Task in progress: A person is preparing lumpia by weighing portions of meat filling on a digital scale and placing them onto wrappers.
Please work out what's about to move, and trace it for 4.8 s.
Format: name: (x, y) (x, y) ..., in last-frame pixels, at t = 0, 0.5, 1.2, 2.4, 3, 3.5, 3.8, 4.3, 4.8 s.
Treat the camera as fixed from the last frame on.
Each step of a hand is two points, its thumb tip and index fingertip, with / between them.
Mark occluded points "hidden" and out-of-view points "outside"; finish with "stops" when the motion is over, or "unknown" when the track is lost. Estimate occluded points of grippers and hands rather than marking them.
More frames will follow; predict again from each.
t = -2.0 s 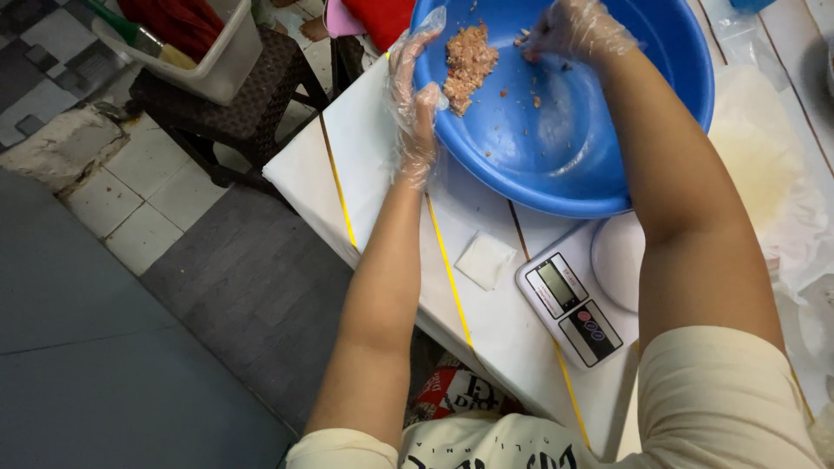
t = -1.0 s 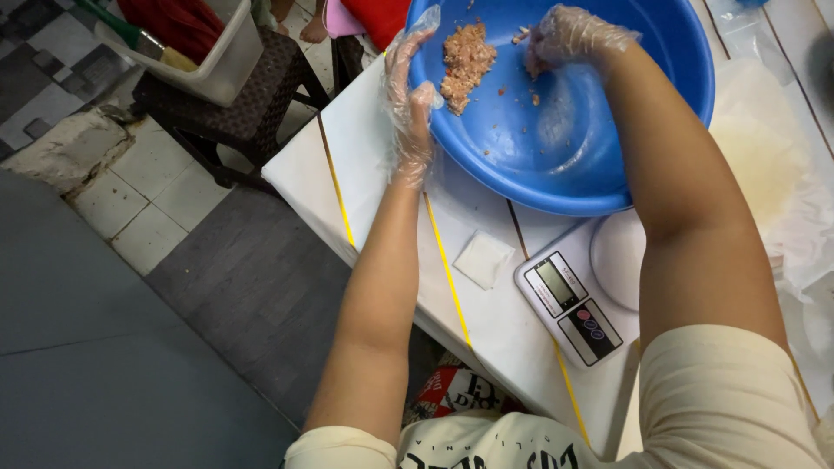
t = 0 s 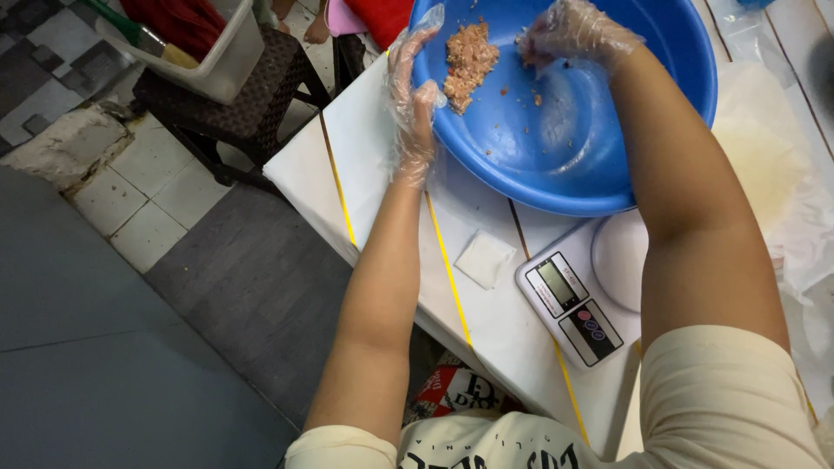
right hand: (534, 46)/(525, 51) (530, 69)/(527, 56) (521, 53)/(537, 48) (519, 58)/(536, 45) (541, 57)/(544, 50) (523, 67)/(528, 61) (527, 57)/(537, 44) (538, 53)/(532, 53) (529, 50)/(539, 41)

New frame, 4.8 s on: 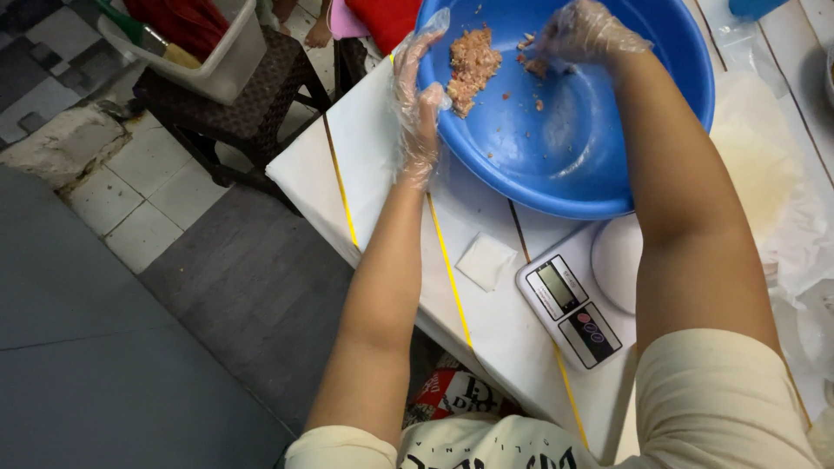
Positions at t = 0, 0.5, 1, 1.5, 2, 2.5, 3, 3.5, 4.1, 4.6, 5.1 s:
small lump of meat filling: (537, 66) (542, 64) (541, 71) (538, 66) (647, 216) (831, 467) (711, 336) (696, 328) (718, 313) (610, 273) (610, 273)
left hand: (433, 85)/(438, 36) (433, 86)/(438, 35) (432, 87)/(438, 36) (433, 84)/(439, 34) (432, 83)/(432, 38) (416, 242)/(376, 217) (519, 280)/(518, 277) (586, 349)/(631, 350) (568, 317)/(599, 308) (531, 291)/(529, 288) (527, 305)/(534, 264)

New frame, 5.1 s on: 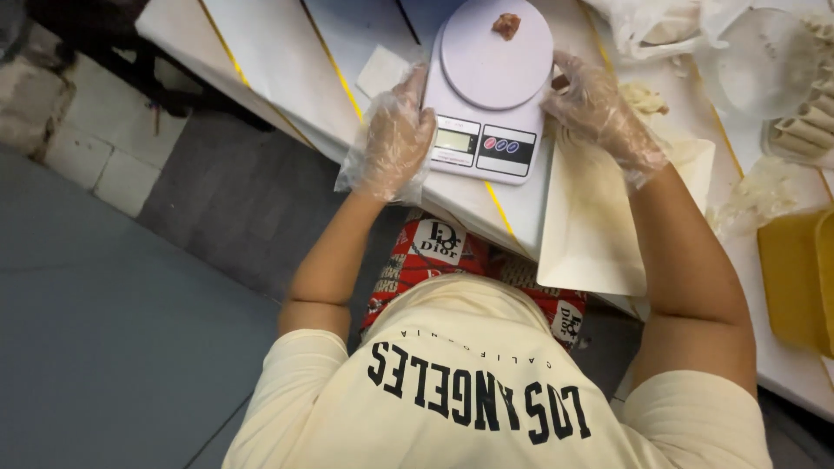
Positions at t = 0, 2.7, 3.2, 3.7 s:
left hand: (422, 108)/(417, 60) (413, 94)/(416, 65) (410, 86)/(411, 57) (424, 102)/(417, 72)

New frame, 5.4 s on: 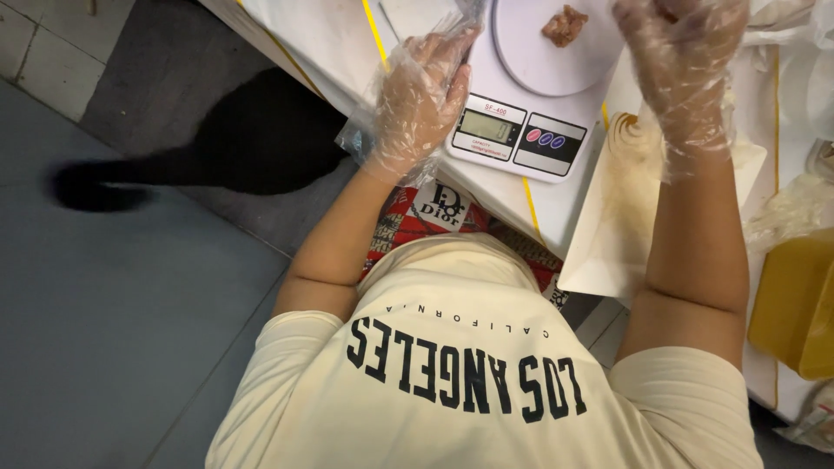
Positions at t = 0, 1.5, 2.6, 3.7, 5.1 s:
right hand: outside/(666, 33) (572, 16)/(552, 33) (609, 23)/(572, 43) (630, 15)/(582, 33) (616, 2)/outside

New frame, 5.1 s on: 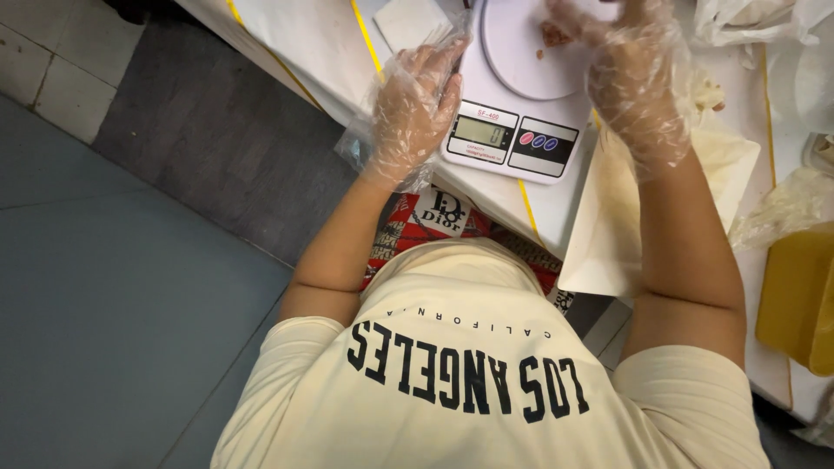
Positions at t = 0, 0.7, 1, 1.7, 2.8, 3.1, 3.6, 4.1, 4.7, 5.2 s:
right hand: (597, 6)/outside (634, 30)/(567, 2) (541, 45)/(563, 6) (551, 33)/(541, 12) (562, 55)/(545, 22) (562, 53)/(539, 28) (561, 42)/(538, 33) (558, 48)/(547, 27) (562, 38)/(555, 37) (572, 30)/(550, 41)

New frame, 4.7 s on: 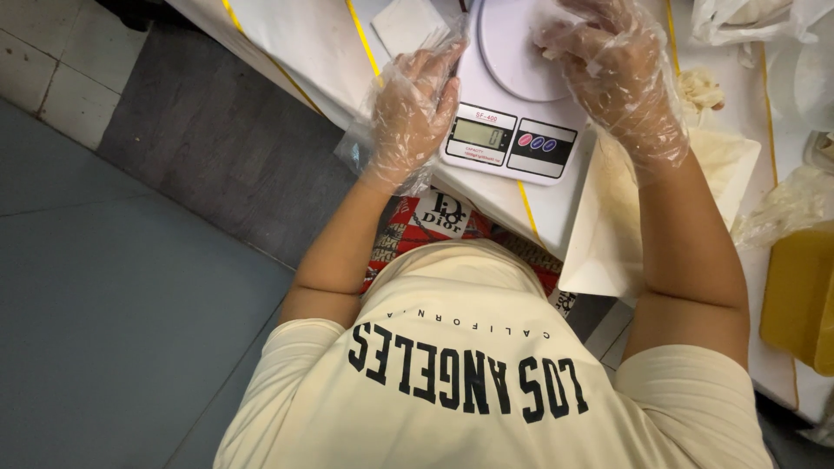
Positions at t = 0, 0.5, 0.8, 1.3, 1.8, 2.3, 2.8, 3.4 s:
left hand: (453, 77)/(429, 51) (452, 76)/(454, 40) stops
right hand: (557, 41)/(550, 40) (567, 33)/(545, 43) (594, 31)/(553, 25) (586, 6)/(572, 30) (564, 34)/(551, 42) (552, 22)/(573, 45) (542, 30)/(557, 48) (546, 20)/(562, 47)

